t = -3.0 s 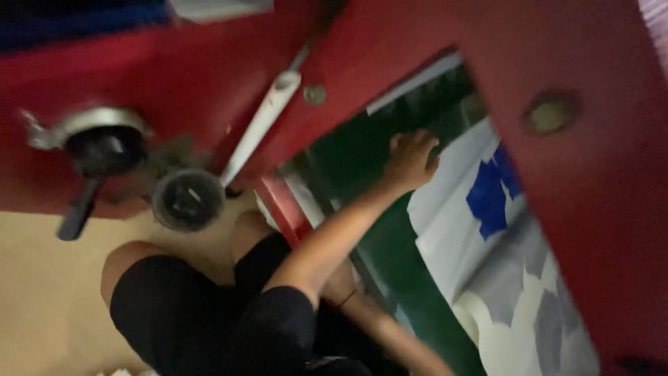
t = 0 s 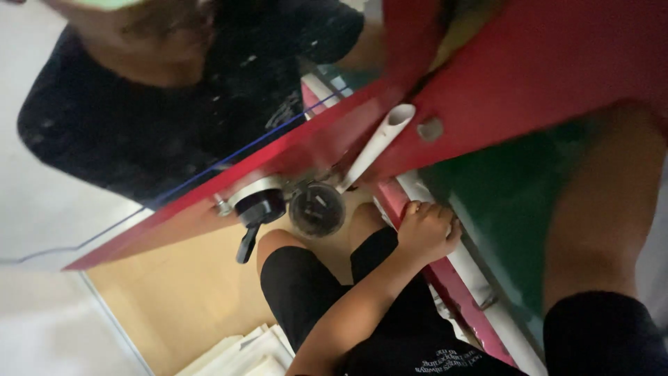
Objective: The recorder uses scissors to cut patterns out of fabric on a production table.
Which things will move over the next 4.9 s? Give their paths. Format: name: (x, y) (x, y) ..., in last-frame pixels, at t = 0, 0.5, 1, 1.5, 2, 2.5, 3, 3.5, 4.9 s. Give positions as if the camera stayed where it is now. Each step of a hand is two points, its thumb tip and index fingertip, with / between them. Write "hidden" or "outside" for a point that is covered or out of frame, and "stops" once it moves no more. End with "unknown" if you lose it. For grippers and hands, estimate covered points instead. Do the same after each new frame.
left hand: (457, 224)/(448, 222) (458, 227)/(449, 226) (453, 243)/(449, 232) (360, 305)/(355, 299) (386, 345)/(379, 334) (311, 338)/(286, 330) (334, 364)/(278, 339) outside unknown

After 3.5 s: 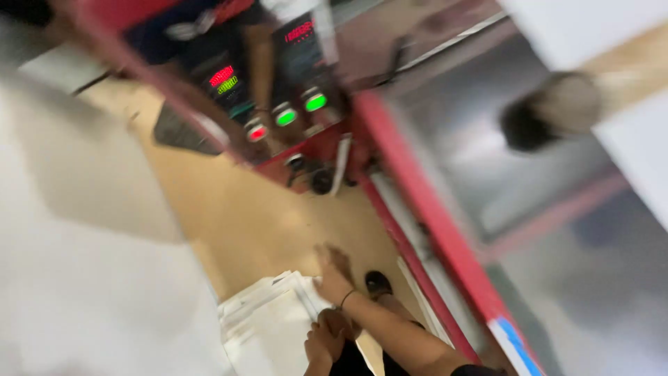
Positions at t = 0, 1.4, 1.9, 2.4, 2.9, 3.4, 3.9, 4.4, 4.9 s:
left hand: (344, 332)/(321, 314) (568, 352)/(573, 326) outside/(571, 351) (627, 357)/(621, 335) outside outside outside outside outside/(661, 255)
right hand: (317, 278)/(320, 245) (588, 333)/(618, 311) outside outside outside outside outside outside outside

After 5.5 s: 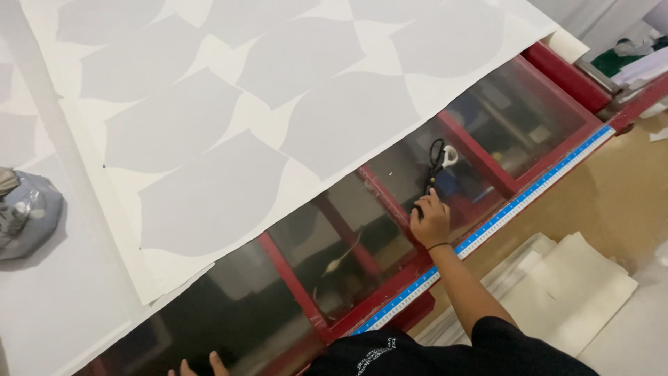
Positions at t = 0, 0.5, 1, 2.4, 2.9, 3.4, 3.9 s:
black scissors with white-wrapped handle: (433, 172) (422, 191) stops
right hand: (415, 210)/(415, 202) (381, 260)/(388, 245) (381, 258)/(389, 245) stops

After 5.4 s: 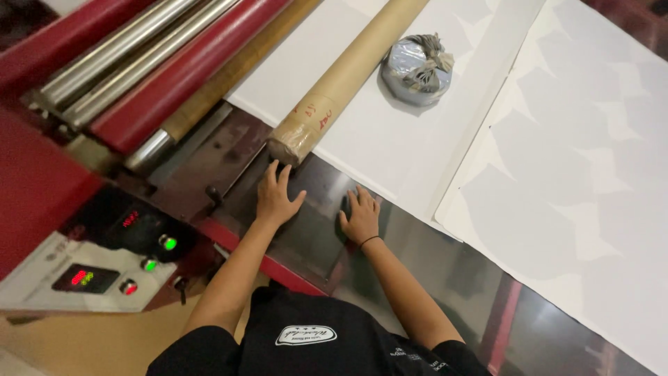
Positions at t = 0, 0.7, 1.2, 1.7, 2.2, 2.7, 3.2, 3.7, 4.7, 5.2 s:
long brown cardboard tube: (350, 75) (359, 54) (371, 49) (367, 51) (375, 46) (370, 22) outside outside outside outside
left hand: (304, 194)/(289, 166) (304, 163)/(275, 130) (302, 165)/(271, 131) (299, 164)/(267, 130) (296, 159)/(268, 127) (280, 123)/(249, 69) (238, 90)/(209, 29) (237, 88)/(206, 30) (172, 59)/(120, 13) (157, 48)/(138, 49)
right hand: (341, 213)/(350, 190) (359, 204)/(379, 192) (361, 205)/(379, 191) (360, 206)/(377, 192) (360, 208)/(380, 192) (365, 209)/(387, 195) (363, 209)/(386, 194) (365, 212)/(387, 197) (368, 210)/(388, 197) (384, 209)/(403, 201)

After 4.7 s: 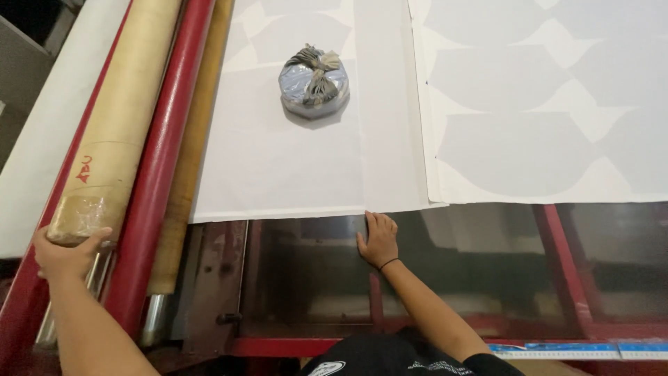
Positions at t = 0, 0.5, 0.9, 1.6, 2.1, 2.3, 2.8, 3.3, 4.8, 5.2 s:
long brown cardboard tube: (123, 104) (114, 110) hidden hidden hidden hidden hidden hidden (148, 75) (148, 75)
white fabric sheet with grey pattern shapes: (548, 104) (548, 104) (568, 113) (510, 97) stops
plain white fabric sheet: (313, 131) (313, 131) (313, 131) (273, 156) (274, 152) (276, 155) (255, 141) (263, 139) (271, 140) (274, 129)
left hand: (111, 235)/(49, 231) (90, 239)/(79, 247) unknown
right hand: (358, 234)/(367, 211) (372, 223)/(384, 204) (426, 206)/(444, 193) (388, 160)/(392, 162) (410, 152)/(417, 156) (414, 153)/(424, 158) (358, 137)/(362, 140) (370, 127)/(376, 128) (351, 89)/(353, 88) (346, 145)/(344, 131)

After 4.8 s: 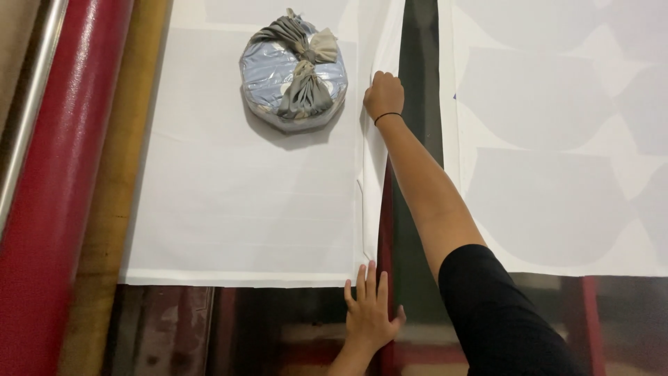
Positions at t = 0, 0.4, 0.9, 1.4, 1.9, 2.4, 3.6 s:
white fabric sheet with grey pattern shapes: (564, 136) (564, 136) (564, 136) (564, 136) (584, 135) (609, 140) (666, 150)
plain white fabric sheet: (256, 157) (268, 157) (285, 201) stops
left hand: (399, 308)/(381, 272) (404, 313)/(386, 276) (406, 309)/(390, 274) (486, 266)/(464, 253) (464, 239)/(456, 238) (418, 245)/(415, 246) (432, 255)/(428, 252)
right hand: (374, 88)/(377, 86) (367, 180)/(367, 161) (532, 331)/(541, 316) outside outside outside outside

